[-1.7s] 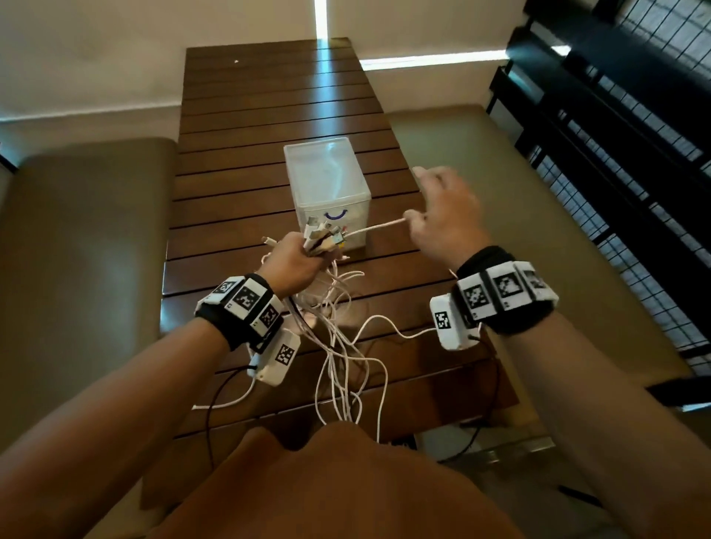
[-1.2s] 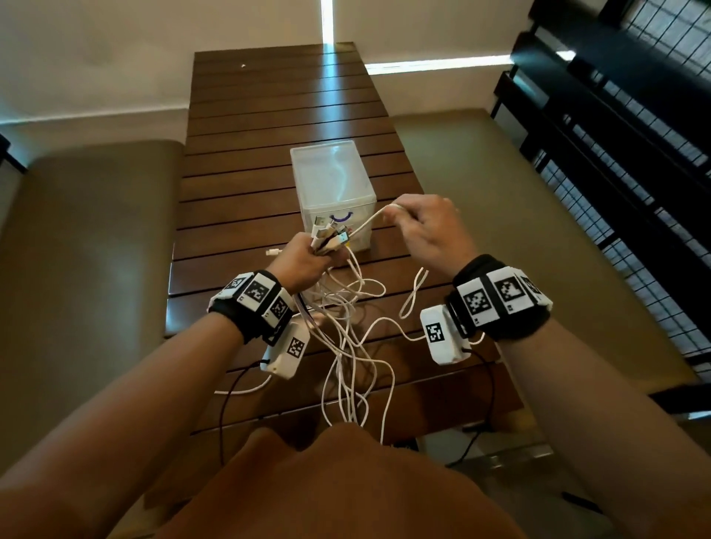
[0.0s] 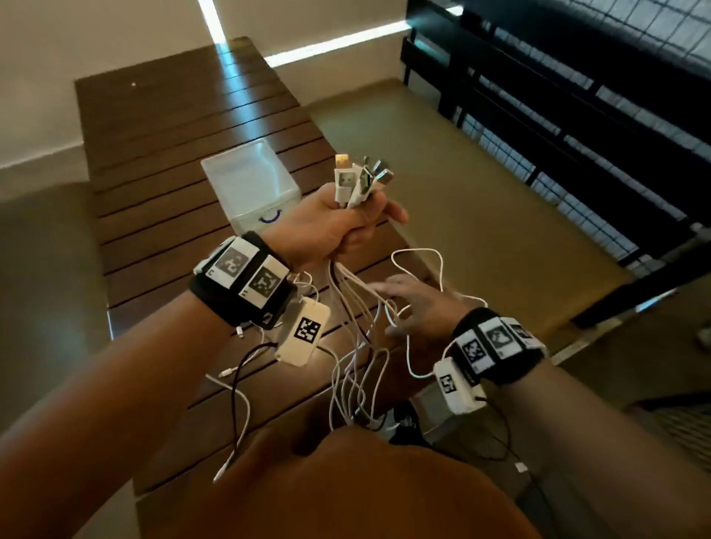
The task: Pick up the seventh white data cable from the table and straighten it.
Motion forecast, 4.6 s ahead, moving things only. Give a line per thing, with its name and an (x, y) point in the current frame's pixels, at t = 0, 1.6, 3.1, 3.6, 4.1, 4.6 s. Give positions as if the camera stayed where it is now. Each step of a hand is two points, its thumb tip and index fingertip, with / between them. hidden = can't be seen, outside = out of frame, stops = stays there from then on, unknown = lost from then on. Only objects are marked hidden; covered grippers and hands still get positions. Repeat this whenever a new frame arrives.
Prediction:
bundle of data cables: (350, 317) (502, 296) (495, 330) (449, 264) (507, 348) (531, 249)
left hand: (382, 194)/(399, 218) (547, 163)/(559, 195) (549, 285)/(555, 283) (414, 141)/(402, 159) (492, 298)/(477, 284) (550, 189)/(544, 192)
right hand: (387, 333)/(371, 292) (504, 410)/(505, 388) (529, 177)/(482, 206) (507, 317)/(501, 360) (501, 285)/(495, 302) (493, 384)/(510, 398)

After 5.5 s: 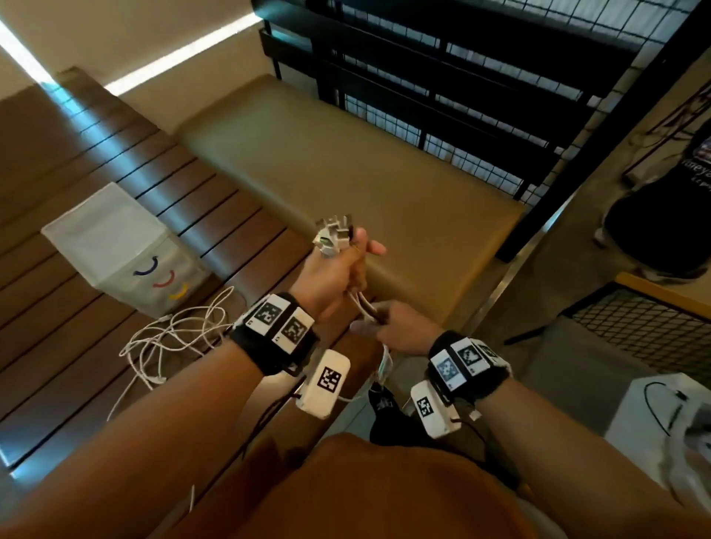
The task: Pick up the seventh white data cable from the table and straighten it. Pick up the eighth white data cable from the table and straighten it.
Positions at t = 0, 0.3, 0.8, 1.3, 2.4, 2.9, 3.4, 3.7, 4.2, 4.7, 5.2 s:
bundle of data cables: (362, 306) (336, 317) (328, 375) (283, 368) (203, 392) (195, 379) (154, 357) (180, 376) (201, 403) (201, 423) (190, 436)
white data cable: hidden hidden hidden hidden (161, 326) (181, 335) (168, 281) (174, 275) (157, 230) (233, 326) (230, 303)
left hand: (359, 228)/(376, 251) (299, 229)/(322, 264) (357, 295)/(375, 323) (259, 280)/(267, 269) (152, 323)/(150, 307) (124, 316)/(132, 291) (3, 273)/(22, 277) (72, 295)/(86, 271) (121, 313)/(130, 325) (123, 322)/(134, 329) (138, 347)/(144, 357)
right hand: (351, 327)/(365, 337) (379, 383)/(391, 377) unknown

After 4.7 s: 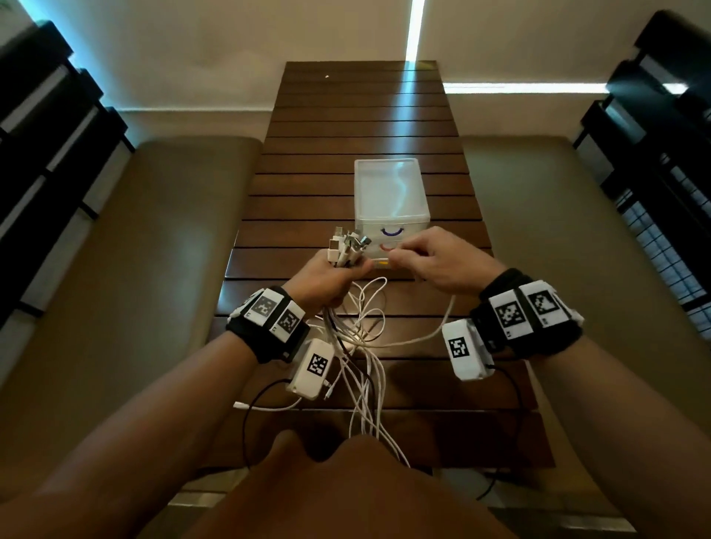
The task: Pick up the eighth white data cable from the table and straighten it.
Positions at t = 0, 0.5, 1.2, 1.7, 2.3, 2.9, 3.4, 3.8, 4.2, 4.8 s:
bundle of data cables: (353, 372) (335, 370) (348, 358) (349, 362) (501, 434) (540, 448) (542, 477) (540, 466) (539, 457) (563, 460)
white data cable: (433, 331) (436, 309) (417, 320) (475, 467) hidden hidden hidden hidden hidden hidden
left hand: (370, 262)/(371, 272) (356, 283)/(354, 292) (383, 285)/(377, 295) (381, 274)/(390, 285) (596, 374)/(592, 399) (656, 443)/(644, 461) (624, 462)/(612, 465) unknown
right hand: (390, 249)/(398, 276) (405, 257)/(404, 218) (383, 277)/(376, 264) (471, 265)/(473, 283) (514, 456)/(520, 396) (491, 470)/(514, 490) (665, 346)/(596, 351) (570, 337)/(548, 332) (590, 334)/(586, 389) outside/(627, 303)

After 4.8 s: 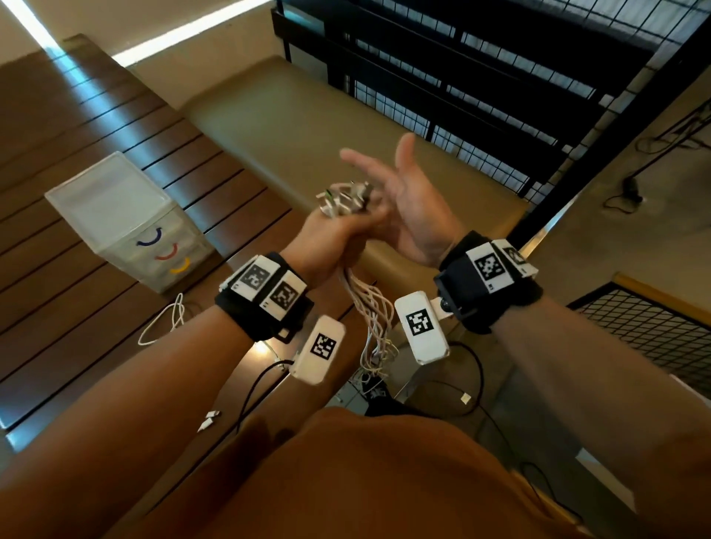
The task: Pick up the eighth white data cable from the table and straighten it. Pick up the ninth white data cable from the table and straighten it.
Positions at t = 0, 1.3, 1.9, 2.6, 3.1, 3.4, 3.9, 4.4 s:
bundle of data cables: (370, 309) (307, 320) (283, 346) (197, 450) (162, 531) (155, 531) (152, 502) (157, 482)
white data cable: (167, 320) (167, 320) (167, 320) (187, 357) (176, 365) (176, 418) (137, 424) (163, 374)
left hand: (385, 214)/(379, 217) (275, 231)/(271, 235) (261, 264)/(265, 274) (118, 367)/(139, 392) (9, 532)/(74, 521) (14, 515)/(65, 510) (78, 437)/(81, 446) (126, 395)/(118, 402)
right hand: (403, 142)/(334, 167) (221, 203)/(244, 214) (139, 234)/(182, 274) (112, 340)/(151, 357) (188, 421)/(177, 436) (156, 424)/(163, 430) (140, 441)/(134, 447) (88, 380)/(109, 398)

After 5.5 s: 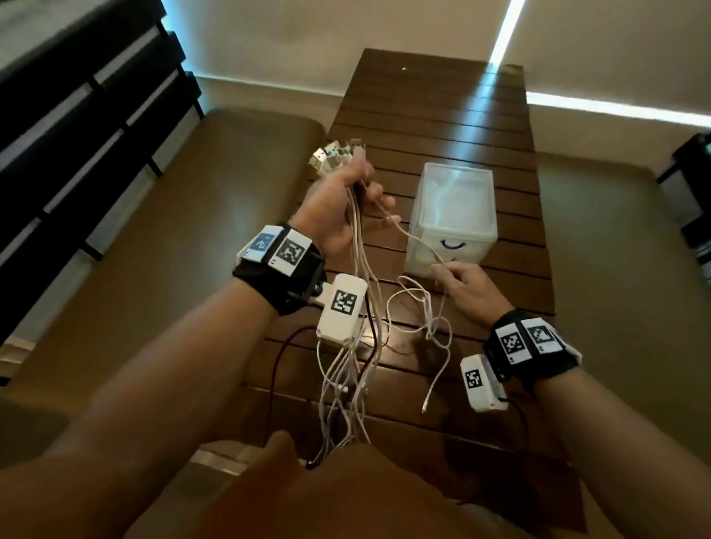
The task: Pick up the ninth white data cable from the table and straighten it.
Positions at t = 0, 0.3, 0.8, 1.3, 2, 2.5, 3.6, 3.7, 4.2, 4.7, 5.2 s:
bundle of data cables: (364, 311) (388, 300) (382, 340) (371, 339) (361, 341) (372, 337) (362, 335) (359, 335) (368, 333) (354, 327) (361, 336)
white data cable: (428, 256) (450, 274) (538, 203) (454, 293) (502, 260) (458, 223) (460, 243) (498, 204) (411, 255) (451, 289) (450, 221)
left hand: (363, 151)/(369, 178) (409, 157)/(419, 158) (476, 213)/(466, 220) (445, 218)/(440, 218) (433, 225)/(431, 227) (407, 199)/(410, 197) (399, 232)/(405, 220) (385, 231)/(390, 221) (394, 225)/(394, 224) (367, 215)/(363, 215) (398, 232)/(396, 231)
right hand: (431, 265)/(440, 292) (463, 251)/(467, 278) (520, 170)/(511, 165) (458, 212)/(452, 195) (503, 162)/(484, 179) (462, 217)/(457, 239) (468, 187)/(467, 200) (521, 169)/(517, 190) (417, 244)/(420, 197) (481, 255)/(487, 246) (462, 189)/(452, 195)

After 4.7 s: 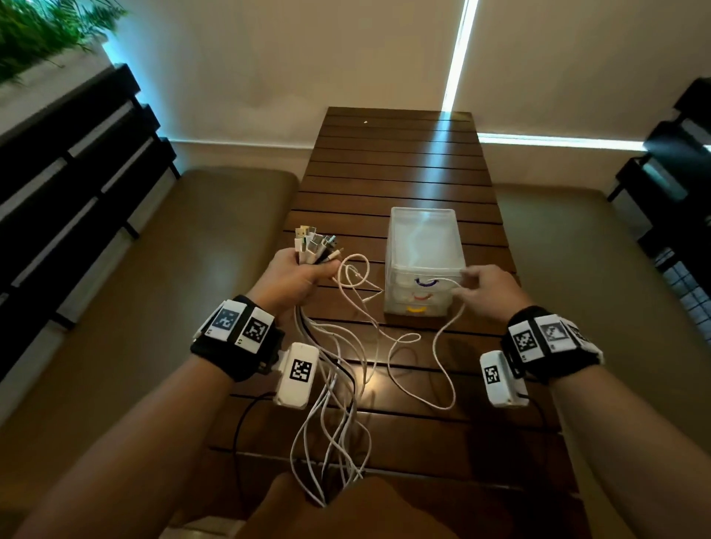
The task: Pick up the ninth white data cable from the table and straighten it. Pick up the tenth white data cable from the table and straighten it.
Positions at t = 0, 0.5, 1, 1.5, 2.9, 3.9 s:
bundle of data cables: (337, 378) (344, 386) (339, 391) (443, 429) outside (529, 469)
white data cable: (428, 328) (415, 266) (474, 272) (599, 472) hidden hidden
left hand: (338, 264)/(335, 265) (370, 279)/(368, 277) (371, 295)/(370, 290) (524, 313)/(532, 336) outside (576, 414)/(585, 411)
right hand: (453, 291)/(458, 281) (423, 235)/(414, 241) (522, 252)/(503, 254) (661, 418)/(646, 442) outside/(582, 520) (651, 314)/(566, 298)

